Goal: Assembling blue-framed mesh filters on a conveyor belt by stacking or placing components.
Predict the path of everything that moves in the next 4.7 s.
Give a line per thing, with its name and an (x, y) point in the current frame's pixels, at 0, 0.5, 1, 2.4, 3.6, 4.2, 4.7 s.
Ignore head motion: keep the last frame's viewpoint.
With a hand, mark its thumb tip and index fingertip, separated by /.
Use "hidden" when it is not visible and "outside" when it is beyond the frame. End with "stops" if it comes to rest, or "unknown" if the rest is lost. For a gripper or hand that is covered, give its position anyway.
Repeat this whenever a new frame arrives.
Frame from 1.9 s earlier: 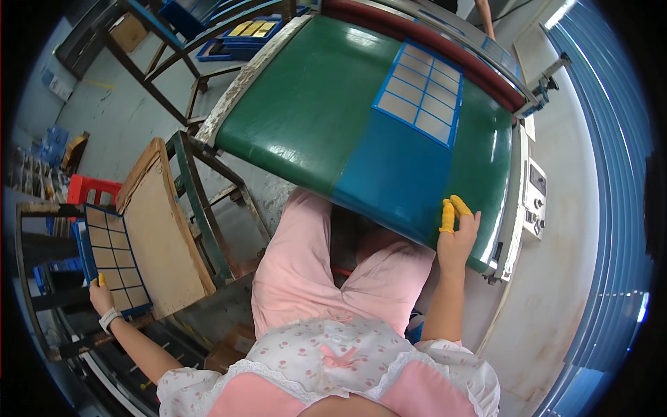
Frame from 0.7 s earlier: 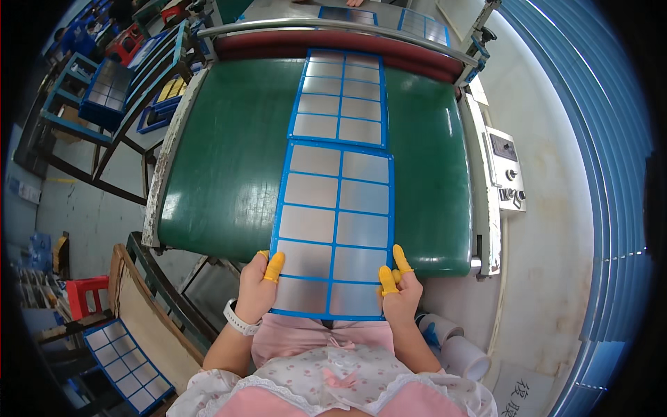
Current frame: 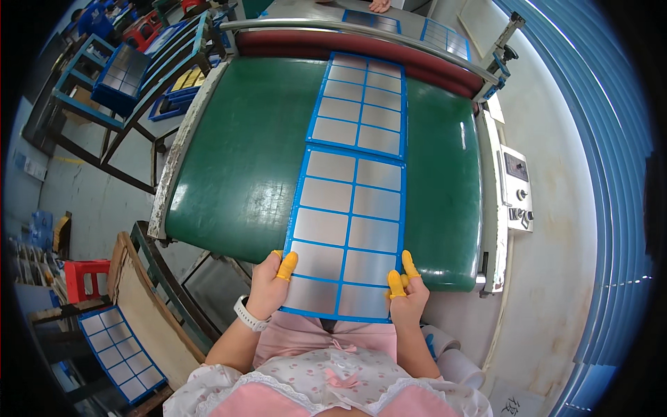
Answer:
blue-framed silver grid panel: (347, 227) (347, 227) (347, 226) (325, 242) (349, 211) (355, 154) (355, 154)
blue-framed silver grid panel: (121, 354) (121, 354) (121, 354) (121, 354) (120, 357) (125, 358) (102, 335)
left hand: (294, 259)/(286, 272) (291, 256)/(286, 269) (290, 255)/(283, 269) (297, 298)/(300, 310) (119, 374)/(117, 379) (114, 374)/(117, 386) (102, 369)/(96, 365)
right hand: (392, 275)/(404, 255) (390, 275)/(402, 255) (389, 275)/(401, 254) (410, 263)/(414, 250) (421, 242)/(417, 222) (420, 255)/(420, 239) (379, 294)/(384, 278)

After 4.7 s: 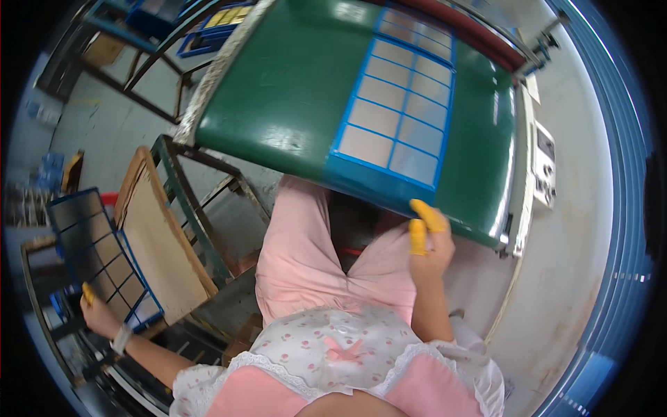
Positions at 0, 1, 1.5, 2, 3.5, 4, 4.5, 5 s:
blue-framed silver grid panel: (99, 255) (373, 227) (374, 211) (377, 200) (394, 184) (392, 175) (402, 159) (404, 146)
left hand: (92, 293)/(86, 289) (321, 243)/(322, 247) (324, 225)/(324, 231) (326, 209)/(328, 215) (135, 328)/(130, 338) (129, 328)/(127, 337) (131, 332)/(129, 340) (127, 334)/(126, 344)
right hand: (412, 223)/(420, 205) (413, 243)/(434, 221) (416, 227)/(438, 206) (409, 274)/(407, 275) (448, 226)/(442, 240) (430, 173)/(439, 159) (440, 165)/(443, 151) (439, 153)/(442, 139)

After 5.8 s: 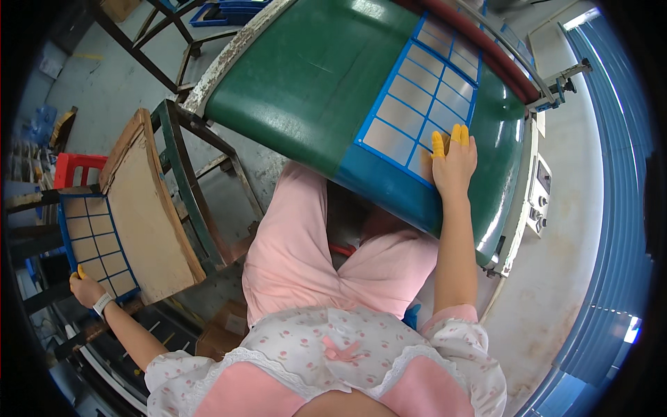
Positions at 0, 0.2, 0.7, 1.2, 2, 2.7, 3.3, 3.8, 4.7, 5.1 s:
blue-framed silver grid panel: (425, 115) (424, 109) (444, 61) stops
blue-framed silver grid panel: (96, 248) (98, 254) (96, 255) (97, 256) (378, 195) (409, 178) (415, 159) (417, 142) (413, 143) (403, 128)
left hand: (78, 270)/(73, 274) (81, 277)/(76, 279) (76, 275)/(74, 282) (79, 269)/(77, 270) (293, 194)/(299, 194) (336, 224)/(332, 234) (345, 200)/(342, 208) (354, 191)/(353, 195) (138, 228)/(132, 223) (110, 309)/(111, 317)
right hand: (441, 144)/(454, 134) (443, 170)/(460, 156) (457, 222)/(467, 208) (458, 221)/(464, 205) (413, 260)/(423, 236) (423, 252)/(436, 234) (429, 230)/(447, 215) (395, 228)/(393, 195) (400, 207)/(422, 161) (399, 187)/(413, 147)

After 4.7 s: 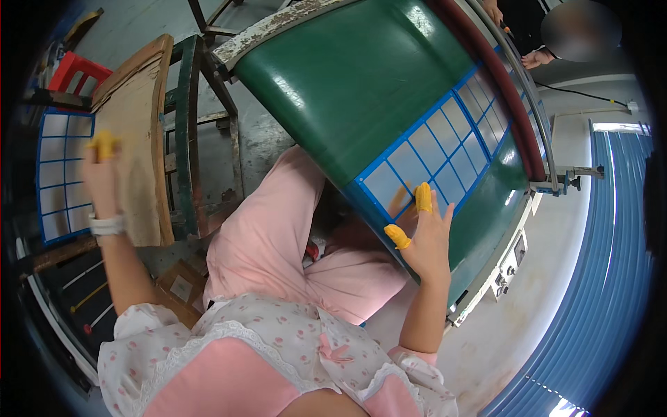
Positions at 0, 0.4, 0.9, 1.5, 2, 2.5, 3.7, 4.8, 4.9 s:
blue-framed silver grid panel: (429, 173) (425, 154) (441, 160) (465, 149) stops
blue-framed silver grid panel: (65, 177) (66, 187) (65, 180) (65, 103) (361, 233) (369, 230) (386, 213) (402, 197) (402, 194)
blue-framed silver grid panel: hidden hidden hidden (93, 227) (93, 227) (93, 227) (93, 227) (69, 202) (70, 201)
left hand: (108, 142)/(104, 134) (52, 222)/(50, 231) (47, 211)/(43, 222) (28, 200)/(27, 183) (302, 235)/(296, 236) (314, 226)/(307, 229) (307, 212)/(300, 241) (44, 224)/(35, 231) (47, 223)/(40, 227)
right hand: (389, 227)/(427, 193) (397, 208)/(425, 176) (421, 196)/(441, 174) (397, 241)/(424, 219) (369, 288)/(389, 277) (374, 281)/(393, 269) (393, 224)/(418, 201) (416, 201)/(433, 185) (417, 199)/(432, 184)

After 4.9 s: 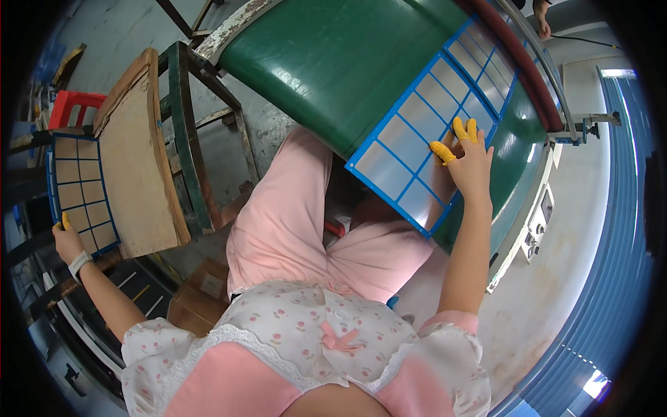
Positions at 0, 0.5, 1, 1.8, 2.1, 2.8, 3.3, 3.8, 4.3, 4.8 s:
blue-framed silver grid panel: (425, 144) (433, 128) (476, 71) stops
blue-framed silver grid panel: (82, 196) (71, 145) (390, 241) (395, 231) (396, 222) (392, 203) (385, 207) (420, 192) (467, 208) (470, 203)
left hand: (62, 222)/(56, 227) (47, 224)/(43, 211) (283, 230)/(283, 235) (296, 231)/(297, 230) (310, 224)/(305, 227) (334, 204)/(321, 212) (339, 190)/(337, 192) (349, 190)/(348, 193) (351, 168)/(361, 170) (336, 181)/(331, 198)
right hand: (443, 150)/(458, 134) (460, 136)/(479, 121) (387, 263)/(412, 248) (393, 259)/(407, 245) (403, 255)/(422, 240) (422, 242)/(436, 232) (396, 214)/(425, 182) (411, 258)/(412, 254) (423, 247)/(423, 242) (429, 247)/(428, 247)

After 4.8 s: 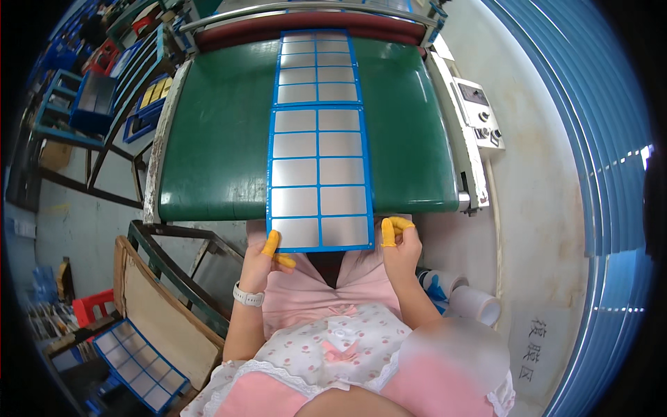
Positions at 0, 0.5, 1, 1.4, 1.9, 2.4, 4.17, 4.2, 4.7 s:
blue-framed silver grid panel: (318, 175) (306, 177) (315, 175) (319, 165) (315, 155) (317, 151) (322, 123) stops
blue-framed silver grid panel: (140, 365) (140, 365) (140, 365) (140, 365) (140, 365) (140, 365) (246, 245) (268, 240) (340, 233)
left hand: (275, 232)/(287, 246) (307, 249)/(291, 227) (295, 219)/(292, 213) (302, 229)/(294, 219) (223, 287)/(212, 275) (173, 403)/(171, 415) (204, 314)/(203, 307) (227, 299)/(228, 293) (306, 267)/(308, 267)
right hand: (385, 222)/(388, 223) (321, 257)/(297, 220) (338, 244)/(307, 228) (341, 227)/(312, 212) (326, 232)/(309, 199) (322, 214)/(312, 191) (350, 268)/(344, 248) (357, 266)/(349, 246) (381, 262)/(390, 238)

